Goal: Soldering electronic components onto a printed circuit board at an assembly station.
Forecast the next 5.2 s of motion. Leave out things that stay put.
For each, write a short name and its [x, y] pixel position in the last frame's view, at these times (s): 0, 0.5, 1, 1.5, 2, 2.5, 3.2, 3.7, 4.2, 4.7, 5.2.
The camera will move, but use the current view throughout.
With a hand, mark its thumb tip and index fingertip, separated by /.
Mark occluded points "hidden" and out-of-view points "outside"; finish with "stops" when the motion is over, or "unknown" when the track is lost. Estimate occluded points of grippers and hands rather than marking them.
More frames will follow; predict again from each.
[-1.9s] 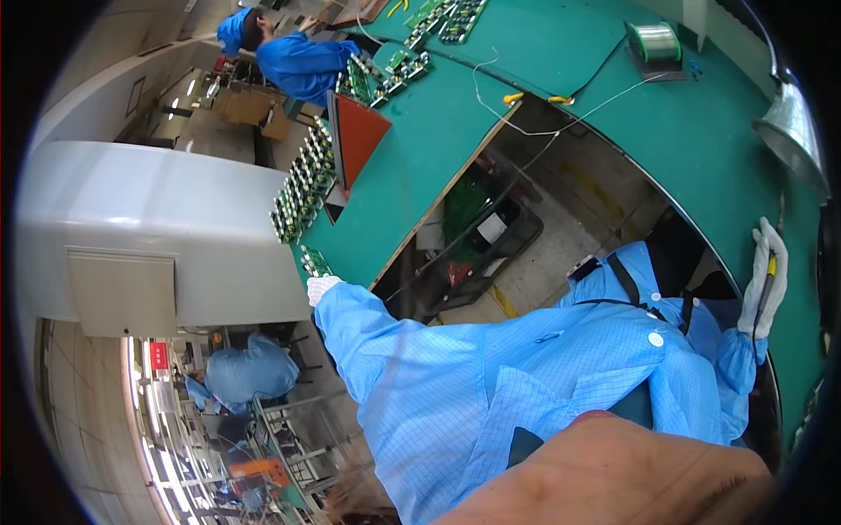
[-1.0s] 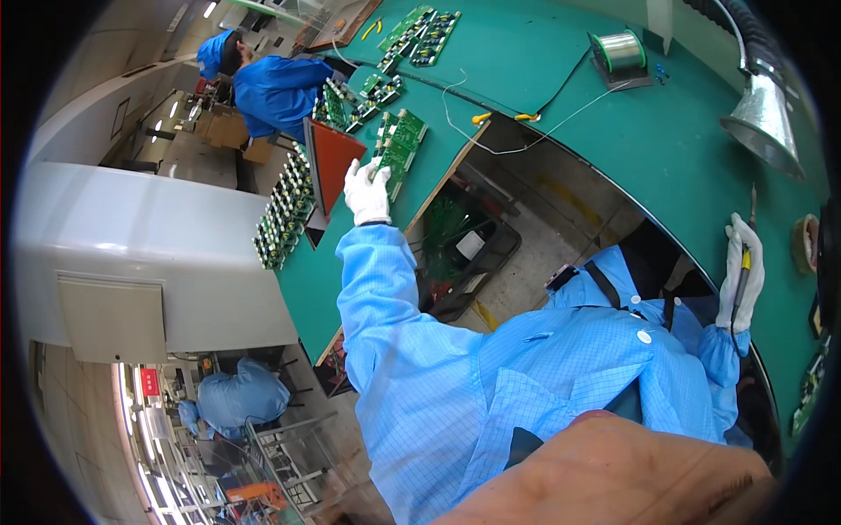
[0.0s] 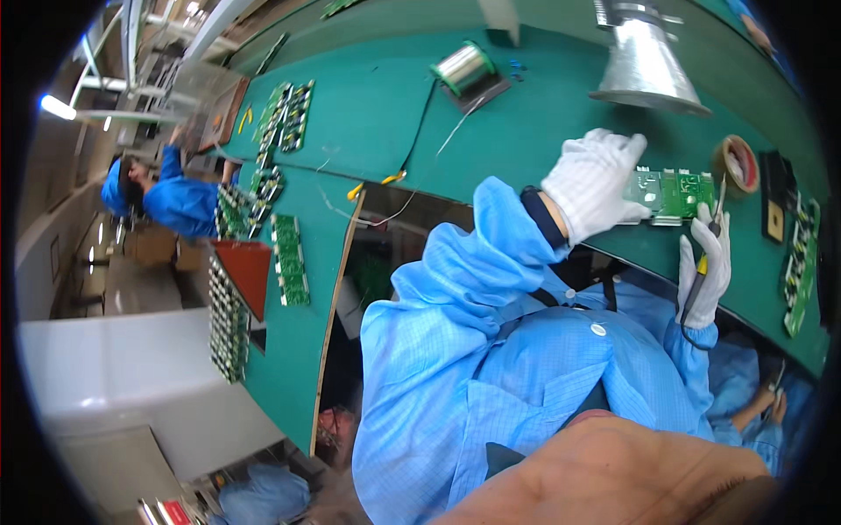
green circuit board panel: [661, 196] [670, 205] [553, 133] [547, 135] [617, 158] [674, 217] [558, 128] [572, 112] [565, 94] [567, 101] [567, 104]
yellow and grey soldering iron: [704, 261] [709, 270] [632, 158] [642, 170] [707, 194] [757, 253] [703, 131] [632, 134] [624, 103] [599, 190] [576, 213]
thin silver solder wire: [410, 197] [410, 197] [372, 170] [359, 169] [437, 154] [529, 165] [365, 167] [366, 137] [366, 138] [361, 156] [362, 158]
left hand: [644, 203]/[637, 149] [343, 133]/[325, 142] [354, 203]/[346, 176] [449, 149]/[447, 142] [538, 165]/[530, 163] [614, 198]/[603, 195] [449, 151]/[452, 160] [461, 131]/[465, 143] [471, 116]/[462, 122] [467, 130]/[461, 144] [471, 137]/[462, 145]
right hand: [689, 237]/[696, 222] [696, 243]/[704, 228] [602, 145]/[604, 122] [612, 152]/[613, 133] [677, 182]/[681, 164] [749, 220]/[751, 197] [682, 95]/[664, 59] [594, 106]/[568, 82] [583, 82]/[561, 54] [550, 174]/[538, 151] [541, 184]/[519, 162]

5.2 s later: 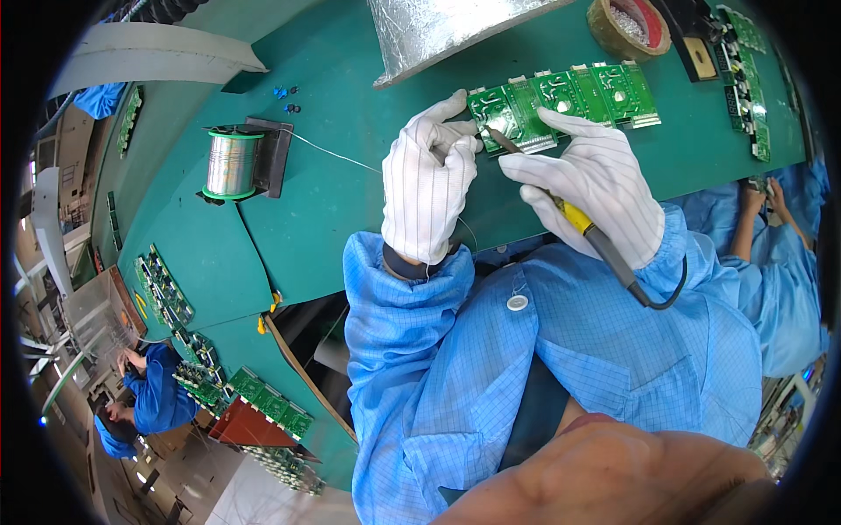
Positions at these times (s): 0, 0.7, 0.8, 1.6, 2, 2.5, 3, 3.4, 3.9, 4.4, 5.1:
green circuit board panel: [562, 104] [563, 104] [564, 104] [561, 103] [559, 103] [565, 101] [502, 145] [502, 145] [499, 146] [505, 143] [506, 127]
yellow and grey soldering iron: [573, 214] [599, 187] [599, 187] [653, 156] [681, 165] [698, 158] [669, 172] [697, 146] [615, 163] [609, 196] [596, 199]
thin silver solder wire: [357, 163] [358, 163] [358, 162] [357, 160] [357, 156] [355, 156] [335, 183] [331, 180] [332, 179] [335, 183] [349, 183]
left hand: [466, 139]/[458, 147] [463, 146]/[460, 128] [463, 145]/[460, 134] [463, 141]/[460, 151] [455, 139]/[455, 154] [447, 136]/[446, 148] [396, 193]/[395, 209] [399, 187]/[397, 194] [405, 185]/[405, 198] [408, 189]/[411, 202] [461, 169]/[450, 173]
right hand: [537, 185]/[514, 164] [551, 168]/[534, 156] [548, 170]/[536, 156] [619, 131]/[599, 98] [662, 130]/[638, 98] [687, 126]/[664, 88] [672, 151]/[620, 107] [683, 100]/[652, 64] [584, 136]/[548, 123] [566, 178]/[547, 162] [543, 181]/[533, 165]

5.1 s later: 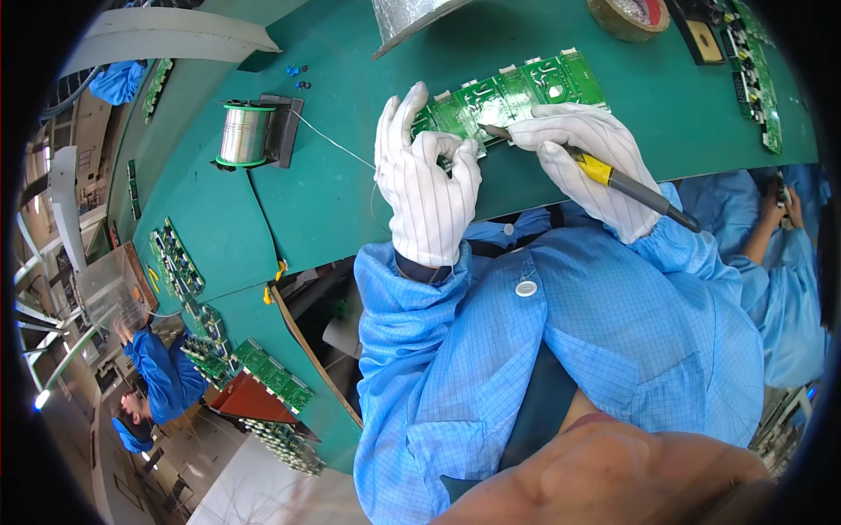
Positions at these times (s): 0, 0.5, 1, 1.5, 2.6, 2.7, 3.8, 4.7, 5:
green circuit board panel: [506, 102] [505, 103] [498, 104] [506, 105] [508, 103] [508, 103] [481, 131] [484, 126] [480, 124]
yellow and grey soldering iron: [593, 168] [592, 169] [630, 144] [671, 141] [650, 124] [651, 123] [633, 153] [635, 139] [630, 185]
thin silver solder wire: [352, 154] [355, 154] [355, 151] [356, 153] [354, 153] [351, 151] [335, 161] [361, 172] [360, 175]
left hand: [461, 142]/[450, 145] [459, 143]/[452, 148] [457, 143]/[450, 146] [452, 143]/[445, 148] [451, 141]/[438, 148] [442, 142]/[429, 151] [362, 174]/[358, 168] [485, 132]/[468, 133] [494, 137]/[477, 137]
right hand: [539, 150]/[529, 134] [538, 149]/[529, 135] [590, 113]/[567, 92] [646, 100]/[620, 78] [614, 104]/[608, 81] [615, 105]/[609, 82] [599, 140]/[591, 108] [608, 110]/[574, 96] [592, 156]/[576, 138]

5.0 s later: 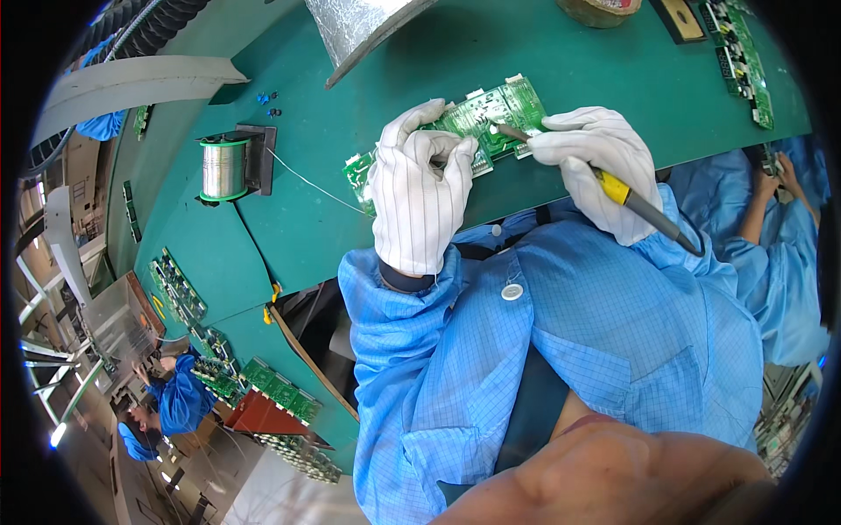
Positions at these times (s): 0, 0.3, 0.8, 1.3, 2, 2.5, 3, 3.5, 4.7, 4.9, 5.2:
green circuit board panel: [451, 134] [451, 135] [451, 133] [450, 133] [458, 137] [458, 137] [427, 113] [417, 113] stops
yellow and grey soldering iron: [608, 185] [597, 193] [616, 175] [604, 185] [652, 120] [623, 143] [580, 136] [630, 167] [614, 165] [619, 165] [610, 167]
thin silver solder wire: [336, 198] [337, 197] [336, 198] [335, 197] [335, 199] [336, 196] [318, 181] [360, 211] stops
left hand: [467, 145]/[449, 147] [469, 144]/[455, 147] [464, 147]/[450, 152] [463, 150]/[450, 157] [456, 152]/[446, 159] [463, 164]/[451, 171] [412, 140]/[411, 118] [473, 163]/[468, 161] stops
right hand: [566, 157]/[547, 142] [550, 173]/[535, 159] [549, 174]/[538, 105] [565, 159]/[545, 155] [622, 98]/[599, 64] [584, 129]/[577, 105] [534, 130]/[524, 92] [589, 156]/[578, 130] [566, 165]/[554, 145] [567, 167]/[556, 145] [562, 172]/[549, 147]

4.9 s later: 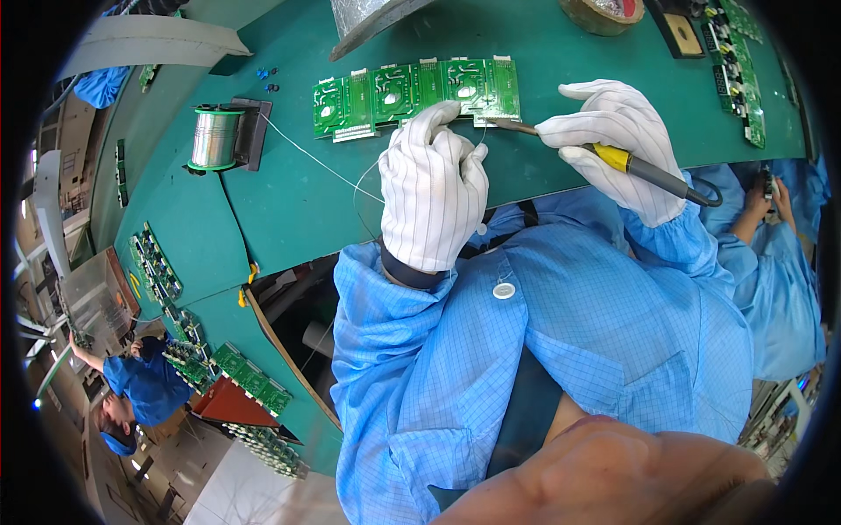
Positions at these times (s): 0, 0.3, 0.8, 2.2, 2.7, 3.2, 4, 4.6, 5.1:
yellow and grey soldering iron: [608, 156] [600, 158] [617, 160] [618, 164] [626, 166] [625, 163] [634, 166] [631, 171] [691, 113]
left hand: [467, 152]/[463, 149] [467, 148]/[460, 146] [479, 148]/[475, 147] [488, 137]/[480, 136] [472, 141]/[474, 117] [496, 144]/[484, 78] [502, 143]/[496, 76] [503, 141]/[498, 76] [461, 156]/[443, 104]
right hand: [557, 157]/[548, 134] [552, 161]/[540, 135] [571, 158]/[558, 135] [571, 161]/[560, 137] [582, 162]/[571, 139] [582, 159]/[571, 137] [592, 160]/[582, 138] [584, 174]/[574, 142] [658, 79]/[647, 46]

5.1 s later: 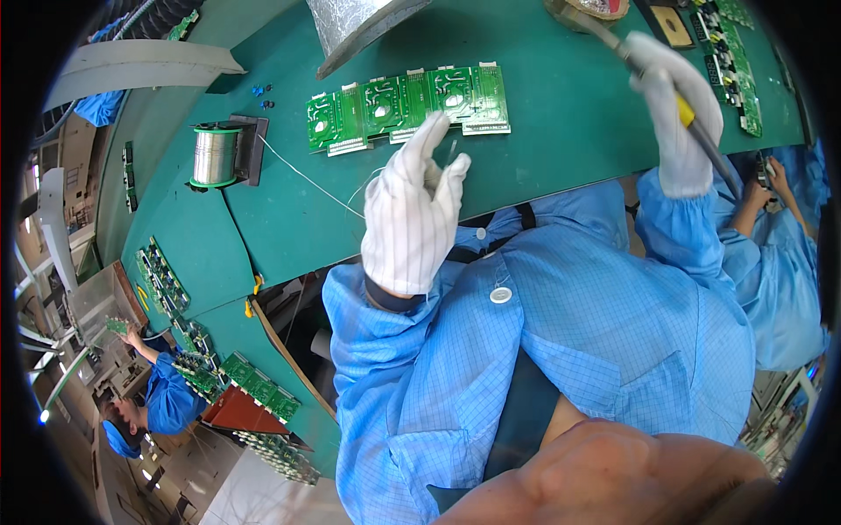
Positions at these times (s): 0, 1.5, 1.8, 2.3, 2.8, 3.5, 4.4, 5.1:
green circuit board panel: [407, 105] [474, 139] [478, 141] [502, 158] [503, 159] [514, 155] [503, 155] [483, 140]
yellow and grey soldering iron: [681, 108] [566, 124] [570, 177] [613, 159] [613, 160] [632, 155] [638, 165] [654, 92]
thin silver solder wire: [335, 198] [347, 203] [304, 165] [307, 190] [309, 190] [312, 188] [310, 187] [298, 188]
left hand: [453, 166]/[433, 116] [487, 212]/[485, 206] [385, 137]/[378, 137] [399, 171]/[406, 176] [403, 174]/[407, 179] [396, 174]/[403, 181] [387, 173]/[395, 178] [363, 181]/[357, 170]
right hand: [644, 76]/[632, 43] [516, 141]/[515, 97] [545, 210]/[541, 147] [574, 192]/[568, 132] [571, 190]/[567, 133] [589, 208]/[594, 116] [593, 204]/[601, 131] [631, 74]/[619, 47]

